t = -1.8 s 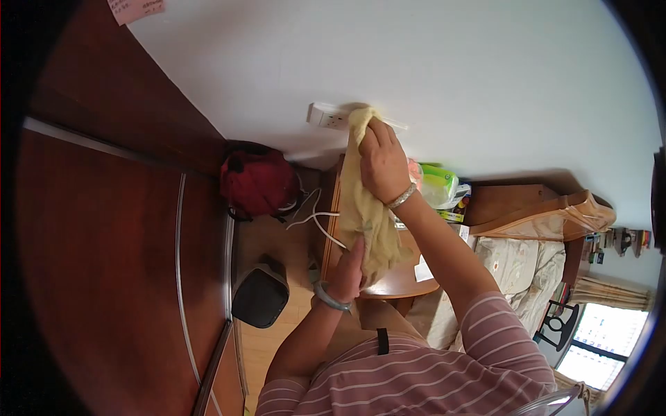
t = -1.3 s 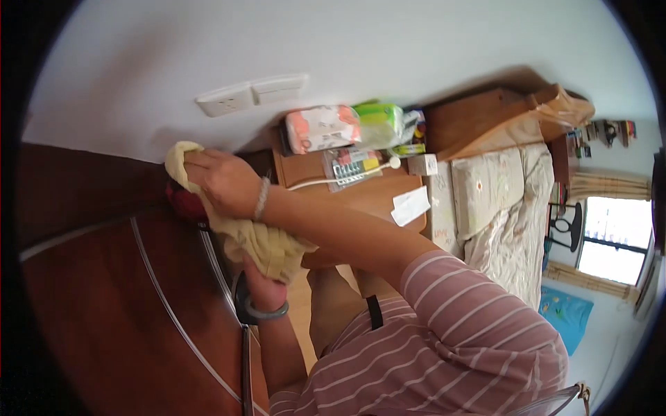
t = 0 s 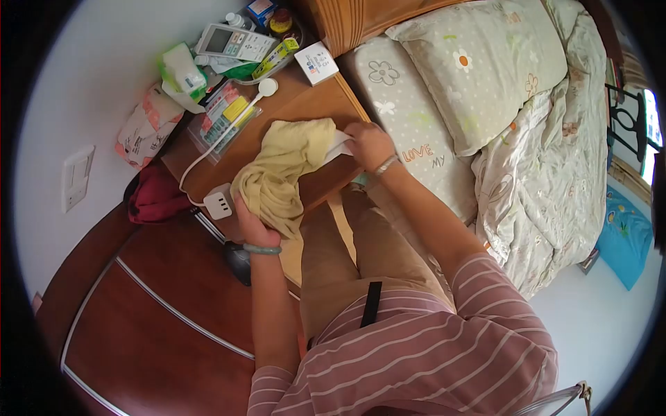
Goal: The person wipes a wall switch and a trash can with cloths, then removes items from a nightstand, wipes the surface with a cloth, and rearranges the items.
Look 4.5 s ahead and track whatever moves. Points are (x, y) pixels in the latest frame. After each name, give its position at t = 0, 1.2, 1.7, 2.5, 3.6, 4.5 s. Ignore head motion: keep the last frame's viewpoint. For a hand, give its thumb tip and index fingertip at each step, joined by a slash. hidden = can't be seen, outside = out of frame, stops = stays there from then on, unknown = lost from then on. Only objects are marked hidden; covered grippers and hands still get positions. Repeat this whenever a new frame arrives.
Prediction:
white paper tissue: (339, 146) (280, 270) (272, 279) (291, 258) (314, 236) (314, 234)
left hand: (237, 191)/(251, 174) (280, 272)/(283, 257) (266, 274)/(264, 267) (253, 253)/(250, 243) (268, 263)/(257, 256) (281, 278)/(274, 280)
right hand: (352, 142)/(348, 129) (286, 249)/(277, 245) (283, 274)/(272, 262) (303, 255)/(296, 243) (325, 233)/(318, 222) (323, 228)/(315, 219)

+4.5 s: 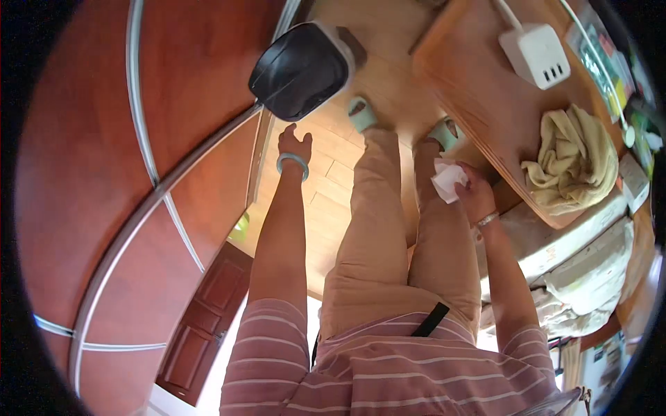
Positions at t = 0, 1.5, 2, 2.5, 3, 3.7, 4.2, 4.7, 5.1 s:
white paper tissue: (448, 180) (363, 129) (332, 122) (357, 147) (359, 146) (333, 105) (309, 111) (306, 113) (332, 102)
left hand: (308, 135)/(291, 125) (277, 102)/(254, 94) (283, 85)/(260, 73) (307, 93)/(256, 76) (314, 98)/(270, 72) (290, 55)/(267, 46) (277, 54)/(276, 51) (283, 59)/(273, 47) (292, 71)/(264, 51)
right hand: (457, 186)/(457, 165) (366, 120)/(366, 105) (334, 111)/(341, 101) (362, 141)/(366, 124) (365, 139)/(367, 124) (342, 99)/(356, 79) (318, 108)/(351, 81) (314, 114)/(342, 80) (338, 100)/(359, 81)

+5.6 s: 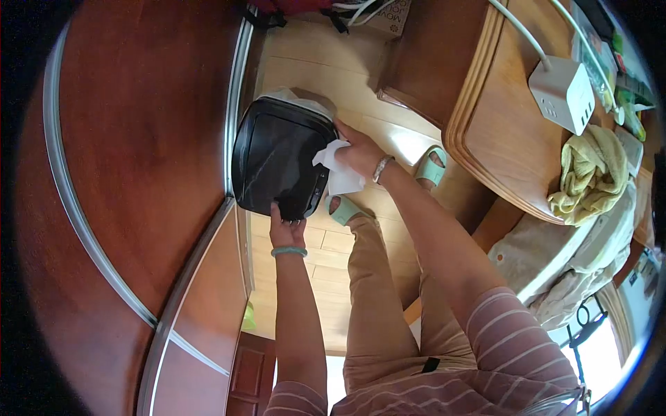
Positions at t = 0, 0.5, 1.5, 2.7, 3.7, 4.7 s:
white paper tissue: (338, 166) (331, 171) (318, 177) hidden hidden hidden
trash can with black lid: (283, 156) (280, 160) (273, 167) (279, 156) (292, 168) (292, 168)
white cube power strip with cord: (563, 94) (563, 94) (563, 94) (563, 94) (563, 94) (581, 91)
left hand: (269, 204)/(281, 199) (265, 206)/(280, 203) (244, 214)/(272, 213) (260, 205)/(281, 200) (273, 212)/(256, 216) (569, 45)/(597, 28)
right hand: (337, 155)/(338, 118) (333, 159)/(334, 124) (318, 182)/(331, 153) (324, 163)/(339, 129) (482, 258)/(503, 231) (634, 134)/(633, 125)

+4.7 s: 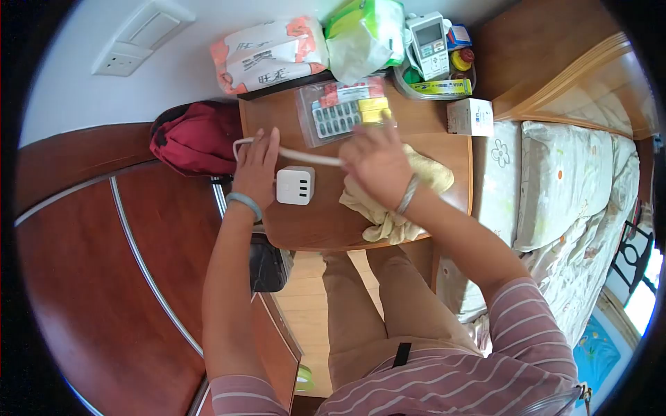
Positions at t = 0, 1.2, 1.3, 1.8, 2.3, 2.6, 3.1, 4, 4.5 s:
yellow cloth: (411, 192) (257, 128) (261, 149) (418, 191) (309, 190) (438, 190) (417, 191) (425, 173) (431, 174)
white cube power strip with cord: (296, 185) (181, 255) (182, 253) (200, 243) (239, 265) (297, 258) (309, 206) (311, 198) (311, 198)
left hand: (271, 173)/(277, 134) (184, 264)/(169, 248) (185, 262)/(171, 247) (189, 248)/(184, 232) (223, 258)/(227, 244) (267, 249)/(283, 235) (285, 207)/(300, 183) (268, 206)/(255, 166) (232, 93)/(231, 71)
right hand: (354, 160)/(351, 154) (240, 157)/(238, 121) (245, 184)/(239, 149) (381, 210)/(415, 188) (306, 224)/(292, 191) (425, 206)/(448, 185) (402, 210)/(430, 179) (421, 180)/(433, 147) (343, 100)/(356, 80)

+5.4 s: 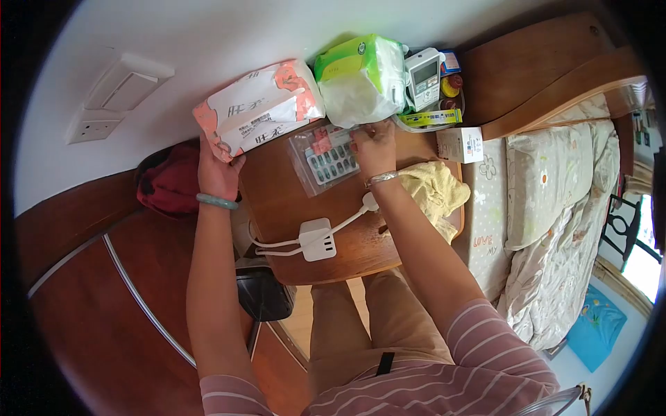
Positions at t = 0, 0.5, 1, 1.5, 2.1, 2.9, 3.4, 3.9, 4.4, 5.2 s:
small white carton: (460, 145) (460, 145) (460, 145) (469, 150) (486, 291) (413, 292) (341, 276) (343, 278) (351, 273) (351, 273)
clear tray of medicines and remote: (432, 90) (432, 90) (432, 90) (432, 90) (432, 90) (432, 90) (432, 90) (429, 93) (422, 91) (431, 110)
left hand: (204, 133)/(218, 124) (221, 139)/(225, 135) (213, 179)/(211, 170) (385, 213)/(384, 195) (428, 240)/(430, 218) (412, 310)/(420, 282) (348, 291)/(324, 268) (341, 302)/(309, 278) (411, 153)/(390, 127) (402, 141)/(392, 119)
right hand: (356, 131)/(360, 119) (354, 126)/(358, 116) (431, 172)/(438, 160) (469, 165)/(495, 153) (484, 300)/(496, 298) (407, 308)/(431, 289) (385, 282)/(394, 262) (440, 127)/(444, 123) (443, 121)/(452, 107) (448, 148)/(460, 128)

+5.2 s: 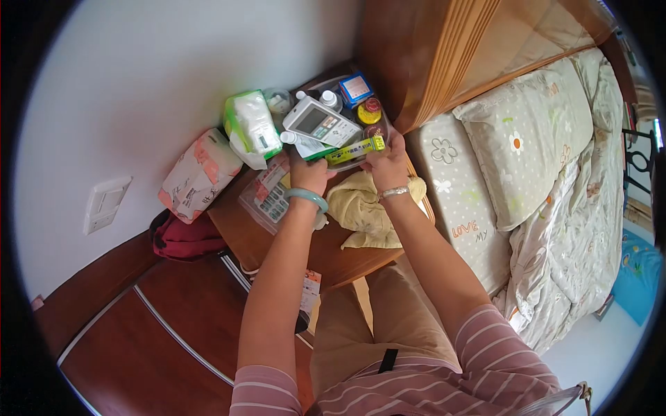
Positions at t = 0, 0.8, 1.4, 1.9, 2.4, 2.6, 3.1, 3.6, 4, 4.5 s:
clear tray of medicines and remote: (335, 123) (338, 127) (344, 141) (342, 192) (405, 291) (421, 292) (464, 256) (483, 215) stops
left hand: (324, 161)/(313, 142) (321, 164)/(313, 144) (318, 177)/(312, 157) (315, 234)/(314, 216) (368, 310)/(367, 279) (381, 305)/(385, 274) (430, 249)/(441, 229) (449, 205)/(459, 184) (422, 185)/(422, 167) (319, 102)/(306, 81)
right hand: (368, 153)/(381, 126) (392, 179)/(400, 150) (394, 150)/(393, 141) (401, 219)/(405, 199) (427, 313)/(436, 302) (432, 314)/(442, 304) (454, 283)/(464, 276) (473, 247)/(478, 242) (434, 276)/(442, 265) (349, 108)/(359, 80)

